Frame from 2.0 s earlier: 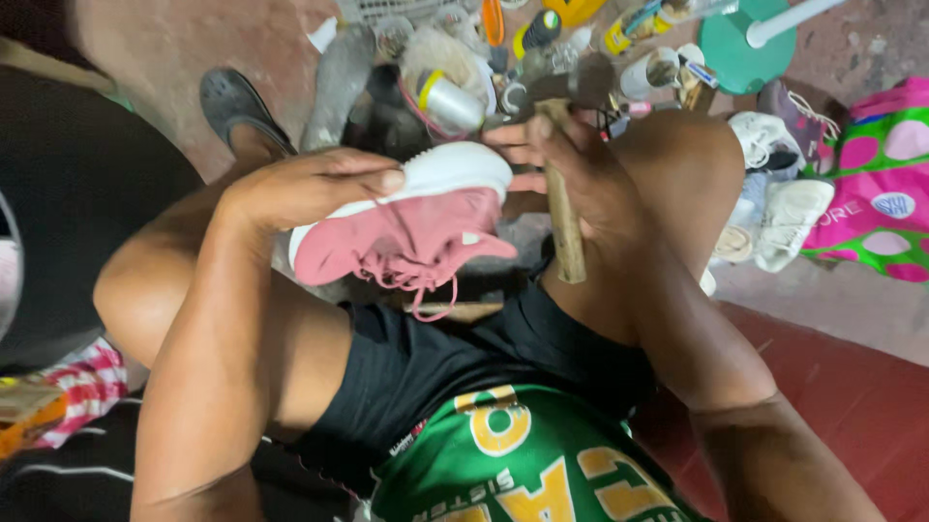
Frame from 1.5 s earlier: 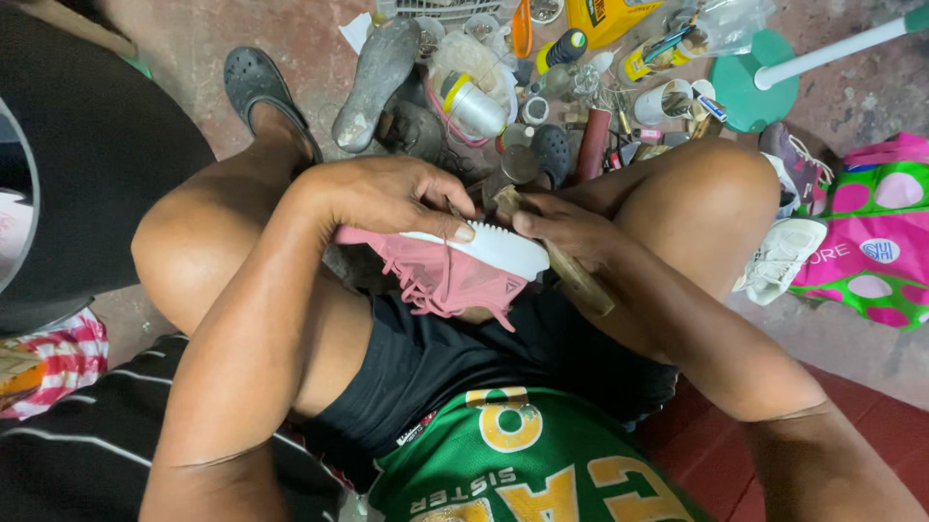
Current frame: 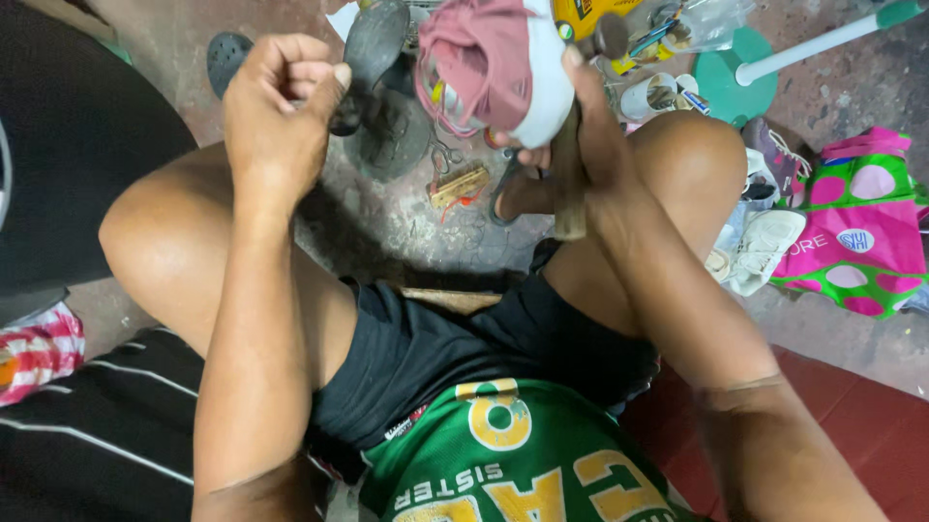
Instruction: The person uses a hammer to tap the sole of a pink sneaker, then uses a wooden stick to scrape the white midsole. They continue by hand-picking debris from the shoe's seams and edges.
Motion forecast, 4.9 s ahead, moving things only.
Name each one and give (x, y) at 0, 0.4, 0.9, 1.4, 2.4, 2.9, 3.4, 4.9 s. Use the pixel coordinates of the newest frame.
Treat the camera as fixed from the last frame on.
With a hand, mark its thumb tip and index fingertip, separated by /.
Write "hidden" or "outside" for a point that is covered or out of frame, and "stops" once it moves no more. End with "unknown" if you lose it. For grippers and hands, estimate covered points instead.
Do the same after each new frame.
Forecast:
pink sneaker with white sole: (486, 65) (494, 15) (473, 22) (438, 39) (404, 74) (391, 88) (336, 75) (418, 140)
claw hammer with wooden handle: (578, 123) (561, 54) (542, 43) (514, 49) (469, 79) (496, 77) hidden (551, 211)
gray metal shoe last stand: (377, 51) (377, 51) (407, 78) (405, 100) (411, 126) (392, 125) (368, 121) hidden
left hand: (350, 83)/(328, 64) (366, 86)/(354, 85) (409, 24)/(376, 24) (388, 29)/(376, 26) (379, 97)/(384, 100) (367, 146)/(378, 138) (347, 149)/(347, 149) (431, 229)/(376, 146)
right hand: (579, 64)/(519, 94) outside outside/(489, 2) outside/(453, 22) (407, 52)/(437, 48) (425, 31)/(450, 58) unknown

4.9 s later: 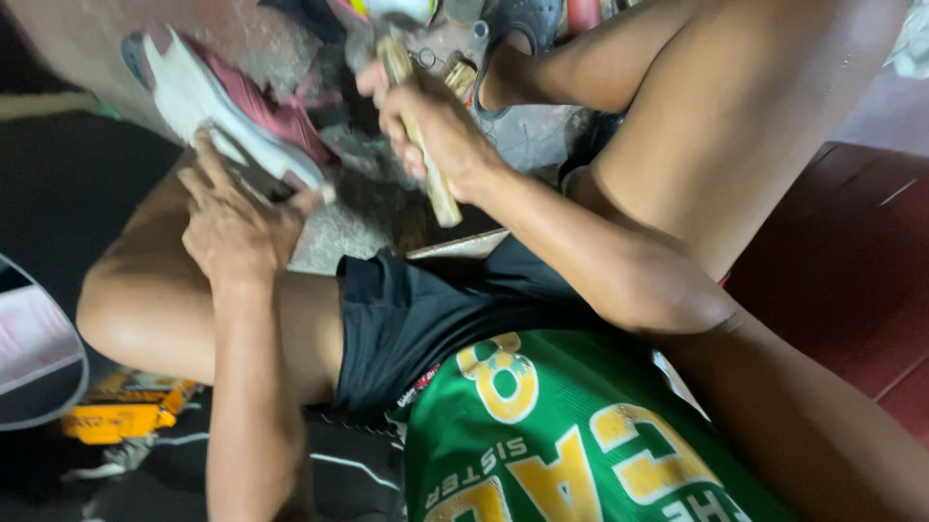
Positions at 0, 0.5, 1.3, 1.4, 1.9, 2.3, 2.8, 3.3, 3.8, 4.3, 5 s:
pink sneaker with white sole: (239, 113) (205, 10) (220, 41) (216, 35) (219, 44) (201, 47) (206, 52) (212, 58) (207, 39) (203, 41) (192, 25)
claw hammer with wooden handle: (411, 113) (427, 54) (369, 80) (372, 86) (381, 52) (367, 61) (329, 71) (327, 42) (363, 40) (330, 91) (370, 29)
left hand: (323, 194)/(204, 150) (277, 95)/(203, 11) (274, 119)/(184, 11) (248, 95)/(186, 3) (222, 77)/(194, 29) (196, 91)/(167, 27) (200, 93)/(181, 24) (214, 91)/(194, 31) (223, 79)/(169, 10) (230, 77)/(162, 8) (230, 85)/outside
right hand: (384, 87)/(366, 85) (397, 35)/(384, 27) (333, 79)/(337, 74) (336, 84)/(338, 80) (352, 41)/(338, 25) (336, 57)/(337, 53) (309, 73)/(301, 48) (308, 55)/(322, 30) (332, 44)/(327, 32) (298, 68)/(299, 46) (330, 31)/(334, 10)

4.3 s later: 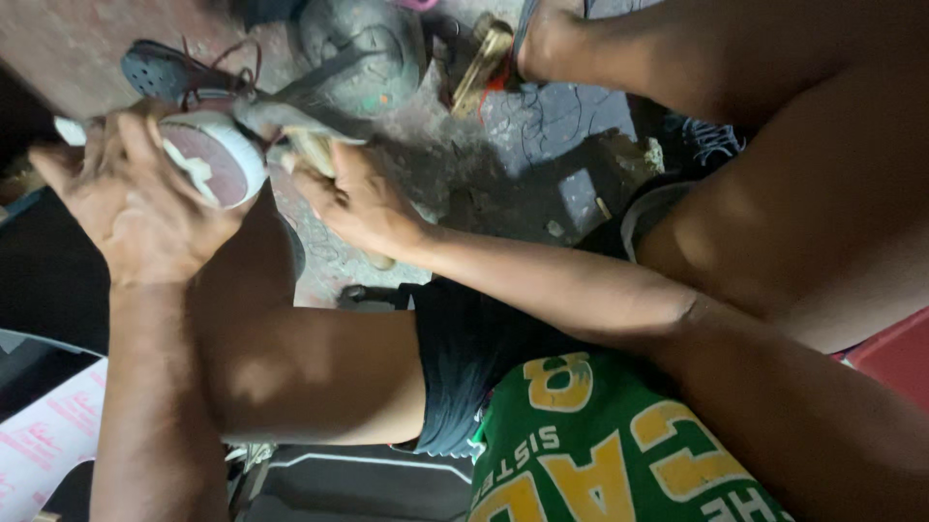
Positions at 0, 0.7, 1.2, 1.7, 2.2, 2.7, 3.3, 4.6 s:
pink sneaker with white sole: (196, 145) (180, 137) (139, 134) (160, 120) (202, 111) hidden hidden (226, 102)
claw hammer with wooden handle: (316, 160) (340, 82) (333, 144) (306, 203) (326, 189) (331, 175) (327, 174) (324, 160)
left hand: (230, 169)/(152, 130) (231, 177)/(135, 126) (226, 189)/(117, 119) (217, 159)/(113, 120) (234, 136)/(149, 130) unknown
right hand: (278, 151)/(275, 125) (297, 102)/(301, 70) (311, 117)/(290, 115) (261, 166)/(265, 166) (294, 135)/(281, 136) (305, 120)/(299, 133) (300, 106)/(299, 112) (285, 113)/(298, 127)

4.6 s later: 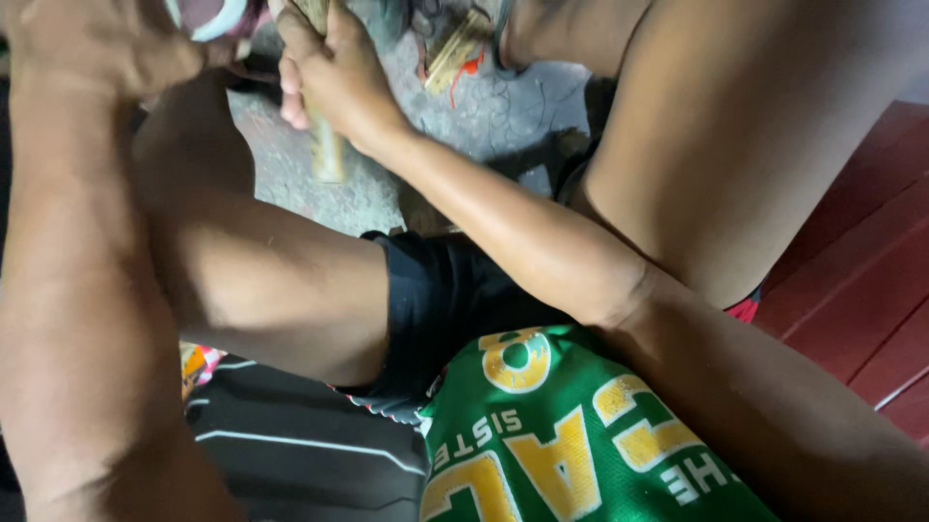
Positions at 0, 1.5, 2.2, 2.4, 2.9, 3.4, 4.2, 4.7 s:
pink sneaker with white sole: (215, 15) (60, 113) (157, 69) (190, 44) (199, 55) (141, 21) (80, 7) (148, 18)
claw hammer with wooden handle: (316, 65) outside stops
left hand: (231, 63)/outside (42, 221)/(35, 156) (42, 194)/(90, 149) outside (215, 192)/(189, 165) (211, 133)/(209, 113) (222, 138)/(190, 119) (223, 155)/(213, 133)
right hand: (286, 22)/(292, 44) (269, 113)/(266, 114) (293, 98)/(229, 11) (309, 47)/outside (321, 28)/(301, 8) (218, 47)/outside (224, 70)/outside (603, 171)/(615, 58)

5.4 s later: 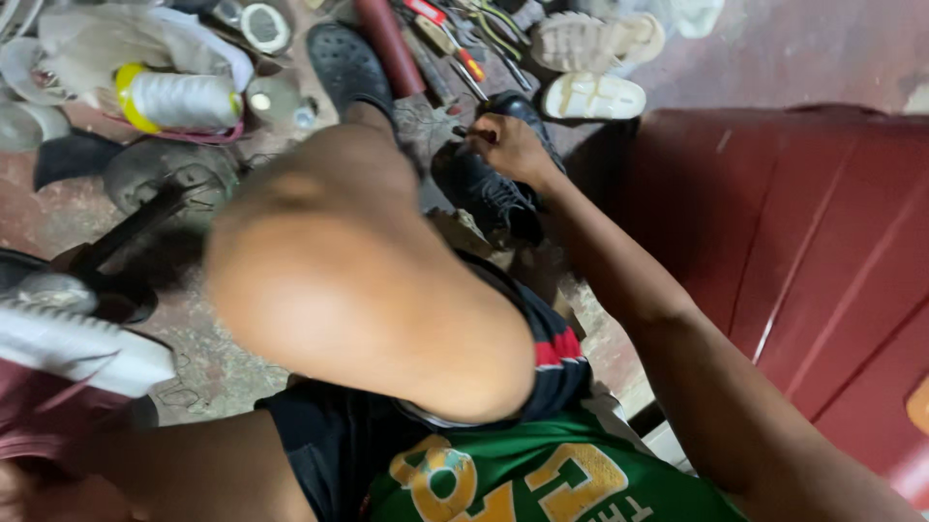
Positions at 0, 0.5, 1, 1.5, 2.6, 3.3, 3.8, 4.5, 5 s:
pink sneaker with white sole: (73, 380) (80, 287) (78, 294) (135, 319) (121, 317) (127, 323) (175, 324) (160, 345) (147, 334)
small thin wooden stick: hidden hidden (478, 135) (249, 245) (177, 300) (151, 259) (178, 284) (203, 305) (172, 269)
left hand: (292, 290)/(281, 264) (97, 439)/(90, 346) (244, 428)/(176, 373) (282, 388)/(248, 417) (246, 375)/(240, 366) (244, 372)/(237, 365) (283, 390)/(282, 380) (280, 388)/(247, 362) (282, 380)/(249, 357)
right hand: (472, 140)/(476, 135) (471, 139)/(480, 134) (476, 128)/(477, 125) (263, 251)/(253, 232) (188, 298)/(182, 284) (177, 271)/(175, 266) (200, 292)/(182, 263) (217, 307)/(209, 296) (209, 289)/(203, 279)

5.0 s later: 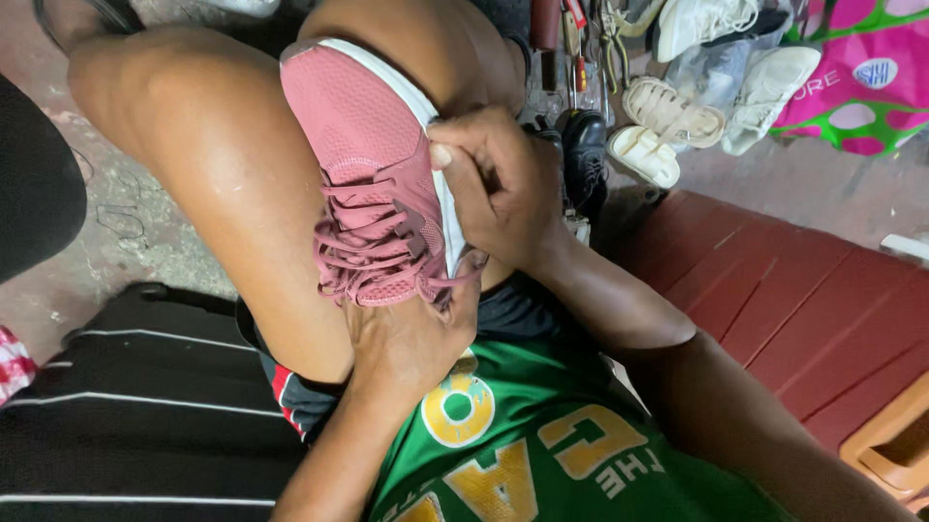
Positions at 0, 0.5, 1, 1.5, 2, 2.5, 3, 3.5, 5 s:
small thin wooden stick: (430, 133) (435, 156) (429, 146) (431, 164) (440, 140) (432, 143) (440, 162) (442, 154) (424, 156)
right hand: (448, 165)/(448, 154) (447, 160)/(445, 154) (441, 166)/(437, 157) (441, 170)/(439, 159) (446, 165)/(449, 144) (442, 162)/(450, 154) (444, 167)/(450, 160) (449, 176)/(452, 162) (436, 183)/(442, 169)

